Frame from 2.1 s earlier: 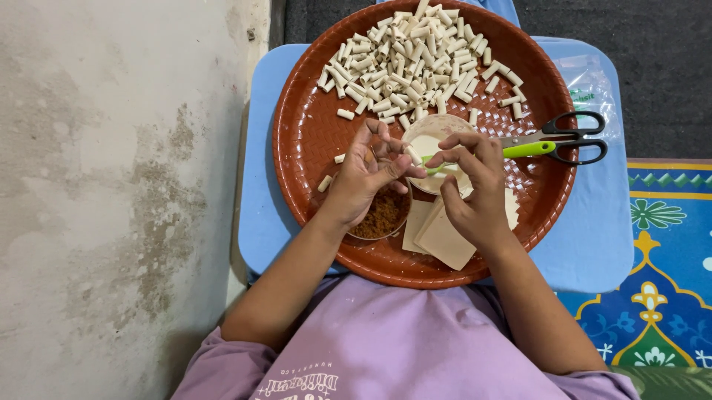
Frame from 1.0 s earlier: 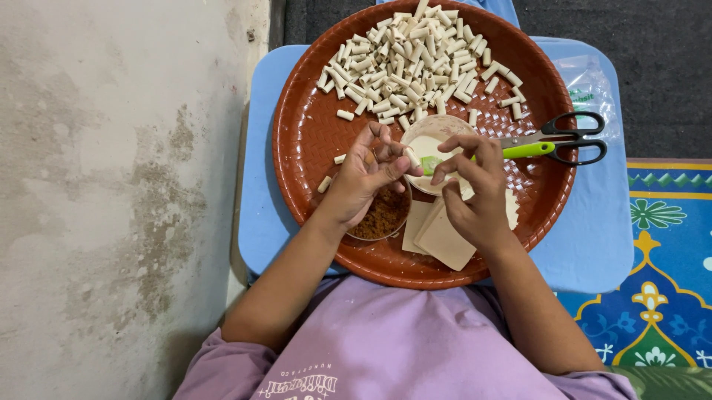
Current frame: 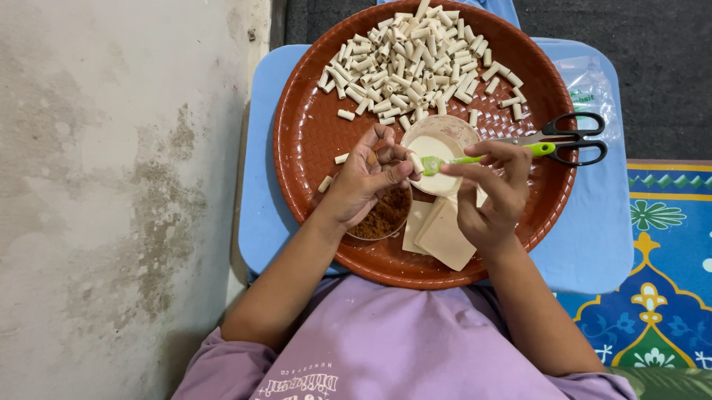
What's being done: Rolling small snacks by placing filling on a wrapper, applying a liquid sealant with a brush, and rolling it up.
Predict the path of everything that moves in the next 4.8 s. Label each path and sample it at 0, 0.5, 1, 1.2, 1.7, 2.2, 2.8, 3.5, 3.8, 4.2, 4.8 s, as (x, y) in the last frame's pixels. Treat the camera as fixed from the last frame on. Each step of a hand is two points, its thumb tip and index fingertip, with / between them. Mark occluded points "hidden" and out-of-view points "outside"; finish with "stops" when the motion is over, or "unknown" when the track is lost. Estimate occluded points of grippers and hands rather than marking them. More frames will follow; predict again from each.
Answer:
small cream pastry wrapper: hidden hidden hidden hidden hidden (489, 190) (411, 167) (409, 162) stops
left hand: (407, 162)/(390, 142) (419, 168)/(397, 147) (420, 177)/(407, 163) (420, 179)/(410, 166) (421, 184)/(412, 175) (441, 206)/(432, 193) (401, 167)/(403, 165) (399, 165)/(401, 165) (402, 164)/(403, 164) (402, 164)/(403, 164) (403, 170)/(405, 164)
right hand: (466, 172)/(441, 164) (451, 152)/(496, 118) (499, 208)/(503, 193) (496, 210)/(494, 196) (496, 216)/(497, 196) (501, 198)/(527, 168) (442, 180)/(411, 155) (469, 189)/(411, 174) (469, 182)/(423, 173) (464, 185)/(412, 162) (456, 174)/(421, 171)

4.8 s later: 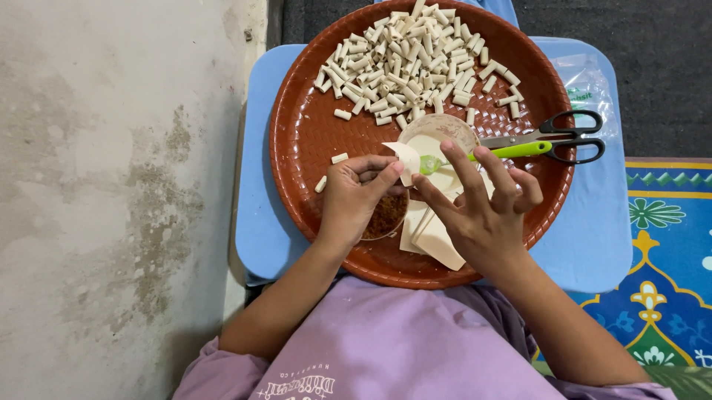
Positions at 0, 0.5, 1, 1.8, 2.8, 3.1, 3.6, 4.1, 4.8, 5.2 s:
small cream pastry wrapper: (404, 160) (410, 163) (406, 158) (405, 162) (347, 148) (340, 151) (343, 153) (359, 160) stops
left hand: (399, 169)/(402, 163) (401, 164)/(401, 163) (399, 160)/(398, 161) (397, 163)/(398, 160) (343, 151)/(341, 153) (339, 157)/(338, 159) (340, 156)/(338, 157) (354, 164)/(354, 163) stops
right hand: (452, 173)/(417, 170) (456, 208)/(427, 156) (439, 220)/(420, 154) (453, 170)/(417, 148) (401, 178)/(400, 175) (386, 182)/(390, 183) (374, 198)/(377, 196) (383, 174)/(382, 169) (386, 168)/(380, 174) (392, 166)/(380, 175)

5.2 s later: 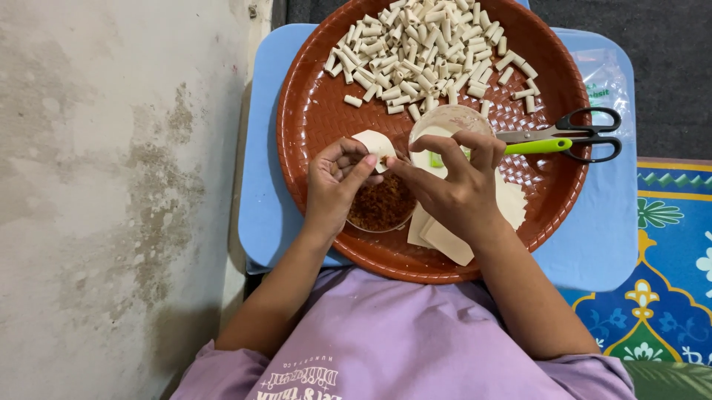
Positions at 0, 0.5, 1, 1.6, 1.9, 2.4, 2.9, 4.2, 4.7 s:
small cream pastry wrapper: (376, 149) (377, 149) (387, 152) (385, 156) (387, 159) (393, 143) (393, 147) (393, 150) (398, 155)
left hand: (370, 155)/(367, 153) (375, 160)/(370, 157) (398, 175)/(378, 157) (383, 163)/(362, 156) (381, 162)/(362, 155) (389, 164)/(389, 150) (399, 171)/(397, 157) (393, 171)/(377, 128) (390, 170)/(344, 119)
right hand: (407, 156)/(395, 165) (400, 153)/(396, 161) (401, 162)/(409, 164) (415, 161)/(410, 169) (408, 160)/(402, 175) (403, 157)/(401, 168) (398, 169)/(402, 170) (398, 164)/(403, 166) (391, 179)/(391, 156)

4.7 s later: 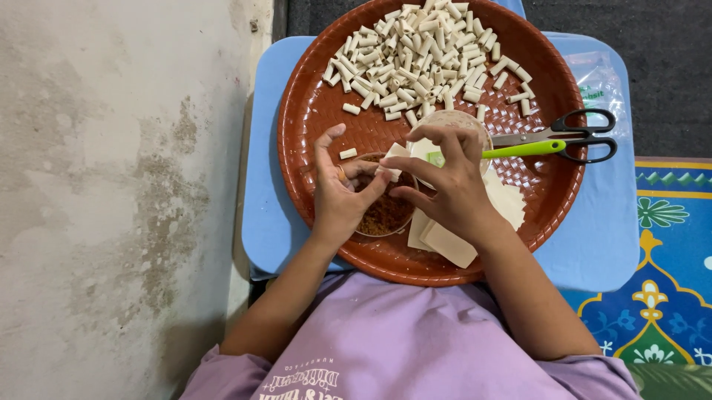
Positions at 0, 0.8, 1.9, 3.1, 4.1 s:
small cream pastry wrapper: (395, 160) (403, 181) (402, 182) (384, 160) (396, 170)
left hand: (387, 175)/(341, 127) (397, 187)/(350, 126) (395, 184)/(362, 132) (384, 173)/(355, 130) (388, 184)/(343, 130)
right hand: (388, 184)/(388, 161) (394, 198)/(392, 172) (392, 197)/(388, 170) (400, 166)/(397, 178) (393, 186)/(386, 169)

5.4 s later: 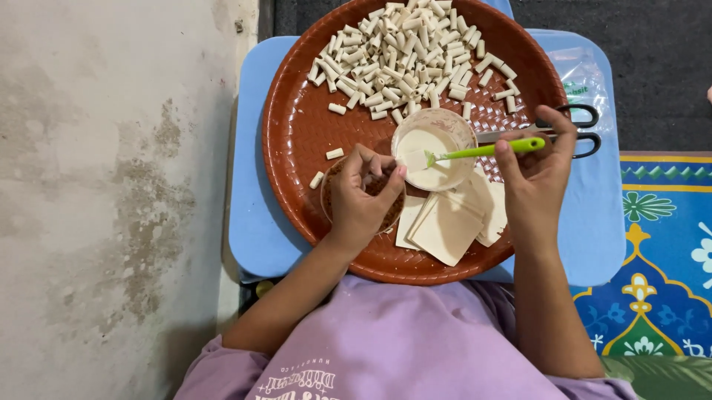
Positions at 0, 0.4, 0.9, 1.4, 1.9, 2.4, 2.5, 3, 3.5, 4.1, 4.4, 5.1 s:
small cream pastry wrapper: (405, 164) (413, 164) (411, 162) (413, 160) (424, 143) (421, 141) (424, 138) (425, 142) stops
lime green silicone brush: (485, 151) (477, 141) (502, 145) (493, 144) (531, 183) (500, 183) (505, 189) (501, 189) (507, 174) (501, 183) (508, 188) (508, 186)
left hand: (403, 169)/(375, 178) (403, 167)/(378, 187) (403, 170)/(380, 185) (404, 171)/(381, 182) (419, 152)/(403, 157) (421, 148)/(406, 153) (420, 147)/(405, 153) (420, 150)/(407, 159) (417, 154)/(411, 154) (415, 158)/(414, 152) stops
right hand: (503, 142)/(544, 108) (482, 140)/(473, 138) (513, 154)/(515, 150) (508, 147)/(521, 152) (589, 220)/(571, 201) (540, 213)/(530, 195) (546, 214)/(533, 198) (544, 212)/(526, 197) (547, 197)/(540, 183) (537, 204)/(531, 189) (546, 212)/(541, 194) (547, 208)/(542, 192)

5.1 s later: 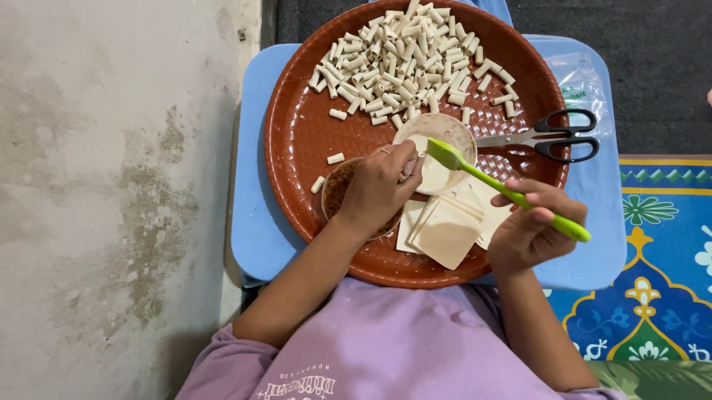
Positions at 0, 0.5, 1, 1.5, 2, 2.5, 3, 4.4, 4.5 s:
left hand: (416, 166)/(413, 158) (419, 157)/(401, 165) (415, 151)/(394, 161) (417, 154)/(400, 163) (419, 156)/(403, 165) (413, 155)/(404, 160) (419, 157)/(412, 165) (417, 165)/(417, 154) (416, 165)/(414, 155)
right hand: (544, 212)/(539, 196) (544, 213)/(524, 201) (542, 215)/(525, 202) (540, 214)/(522, 202) (548, 197)/(526, 190) (544, 209)/(526, 200) (551, 207)/(527, 199) (556, 202)/(548, 192) (559, 201)/(550, 191)

